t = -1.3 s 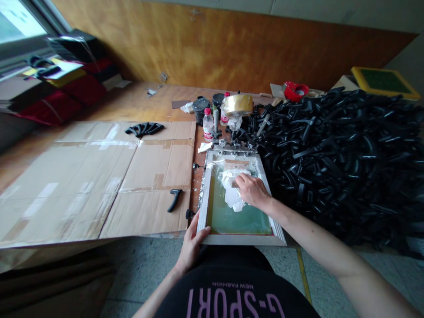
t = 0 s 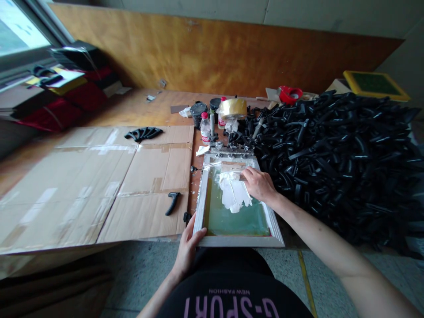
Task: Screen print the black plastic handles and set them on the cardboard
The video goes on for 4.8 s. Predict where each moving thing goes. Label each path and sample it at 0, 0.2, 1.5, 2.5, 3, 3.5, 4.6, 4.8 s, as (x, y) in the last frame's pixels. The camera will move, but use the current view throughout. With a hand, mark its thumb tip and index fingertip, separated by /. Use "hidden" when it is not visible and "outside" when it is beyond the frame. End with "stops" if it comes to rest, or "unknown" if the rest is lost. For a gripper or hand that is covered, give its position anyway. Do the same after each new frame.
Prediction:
screen printing frame: (237, 201) (237, 200) (237, 200) (236, 200) (237, 200) hidden (238, 151) (238, 151)
small ink squeegee: (242, 178) (235, 177) (227, 181) (220, 172) (232, 173) (239, 135) stops
right hand: (245, 177)/(241, 179) (243, 179)/(238, 181) (231, 183)/(227, 183) (226, 174)/(221, 174) (236, 176)/(233, 175) (251, 156)/(253, 142) (291, 182)/(286, 181) (316, 168)/(315, 161)

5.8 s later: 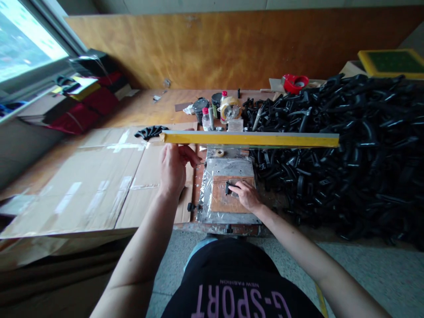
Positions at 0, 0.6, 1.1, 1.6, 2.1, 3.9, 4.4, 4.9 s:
screen printing frame: (246, 140) (237, 187) (233, 190) (234, 189) (234, 190) (264, 140) (264, 140) (235, 188)
small ink squeegee: (235, 125) (235, 125) (232, 173) (235, 198) (232, 166) (237, 125) stops
black plastic handle: (231, 188) hidden hidden hidden hidden (170, 191) stops
left hand: (171, 135)/(193, 134) (190, 188)/(199, 186) (205, 204)/(201, 196) (205, 205)/(203, 196) (203, 202)/(199, 191) (175, 196)/(170, 200) (180, 158)/(190, 159) (196, 187)/(201, 182)
right hand: (234, 192)/(228, 189) (268, 170)/(263, 164) (235, 175)/(233, 176) (238, 197)/(236, 199) (231, 171)/(230, 161) (289, 187)/(279, 184) (235, 189)/(230, 188) unknown

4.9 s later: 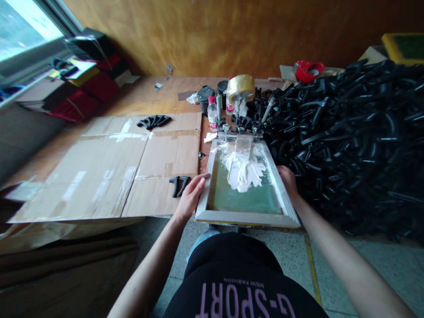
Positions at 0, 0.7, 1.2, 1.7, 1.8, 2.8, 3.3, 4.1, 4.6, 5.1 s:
screen printing frame: (244, 181) (239, 181) (242, 182) (268, 131) (219, 131) stops
small ink squeegee: (243, 146) (243, 190) (242, 158) (243, 118) stops
black plastic handle: hidden hidden hidden (242, 182) (240, 181) (187, 184) (165, 186) stops
left hand: (204, 179)/(208, 174) (212, 192)/(208, 184) (210, 188)/(207, 177) (191, 134)/(205, 132) (211, 154)/(219, 153) unknown

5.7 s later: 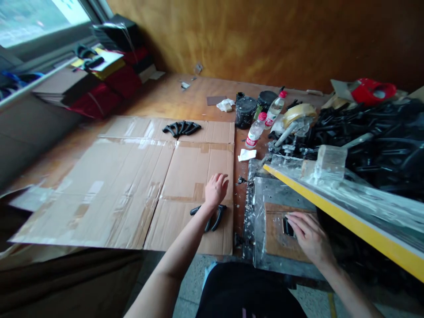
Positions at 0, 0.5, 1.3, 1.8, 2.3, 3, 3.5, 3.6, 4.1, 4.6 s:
black plastic handle: (208, 224) (208, 224) (208, 224) (210, 211) (203, 185) (197, 190) (197, 189) (197, 189) (201, 186) (202, 186)
white paper wipe: (247, 155) (247, 152) (261, 234) (257, 224) (224, 179) (203, 179) (202, 179) (204, 182) (216, 179) (218, 182)
left hand: (226, 182)/(227, 177) (240, 156)/(240, 158) (212, 225)/(210, 224) (211, 217)/(208, 219) (201, 190)/(201, 188) stops
right hand: (290, 222)/(285, 217) (277, 220)/(272, 217) (260, 234)/(261, 232) (258, 228)/(259, 224) (226, 183)/(226, 181) (209, 184)/(201, 178) (210, 185)/(202, 180) (211, 187)/(202, 182) (218, 176)/(219, 176) (217, 183)/(221, 180)

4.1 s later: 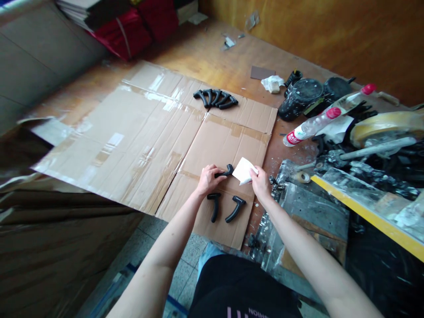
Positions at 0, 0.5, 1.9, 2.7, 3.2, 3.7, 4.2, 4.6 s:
black plastic handle: (215, 205) (215, 205) (205, 209) (201, 213) (207, 204) (211, 203) (226, 192) (226, 187)
white paper wipe: (244, 170) (247, 175) (203, 193) (213, 203) (260, 170) stops
left hand: (226, 177)/(225, 173) (225, 178)/(224, 174) (206, 210)/(206, 207) (205, 210)/(205, 208) (207, 209)/(204, 208) (212, 209)/(208, 208) (223, 195)/(222, 191) (223, 191)/(222, 187)
right hand: (250, 169)/(249, 169) (247, 176)/(250, 173) (212, 198)/(201, 192) (223, 209)/(212, 206) (261, 177)/(263, 170) (258, 201)/(271, 187) (258, 189)/(261, 174) (260, 203)/(260, 190)

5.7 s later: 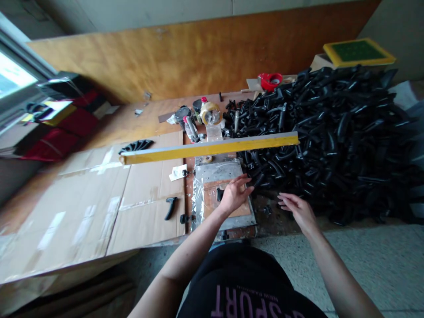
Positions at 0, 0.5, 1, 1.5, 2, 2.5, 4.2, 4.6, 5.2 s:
screen printing frame: (212, 148) (222, 174) (220, 195) (218, 194) (217, 195) (217, 158) (218, 148) stops
small ink squeegee: (214, 133) (214, 133) (219, 175) (225, 204) (214, 185) (205, 137) stops
black plastic handle: (221, 194) (221, 194) (221, 194) (221, 194) (221, 194) (221, 194) (163, 206) (166, 208) hidden
black plastic handle: hidden hidden hidden hidden hidden hidden hidden (290, 209) (253, 192)
left hand: (249, 188)/(249, 182) (155, 173)/(176, 174) (197, 205)/(193, 196) (197, 205)/(193, 197) (195, 205)/(191, 196) (159, 164)/(176, 161) (172, 209)/(162, 211) (175, 212)/(163, 212) (179, 184)/(181, 179)
right hand: (283, 197)/(279, 194) (264, 165)/(262, 163) (220, 177)/(217, 175) (228, 202)/(227, 205) (217, 191)/(213, 186) (239, 177)/(240, 177) (295, 210)/(287, 209) (291, 213)/(292, 214) (247, 195)/(253, 190)

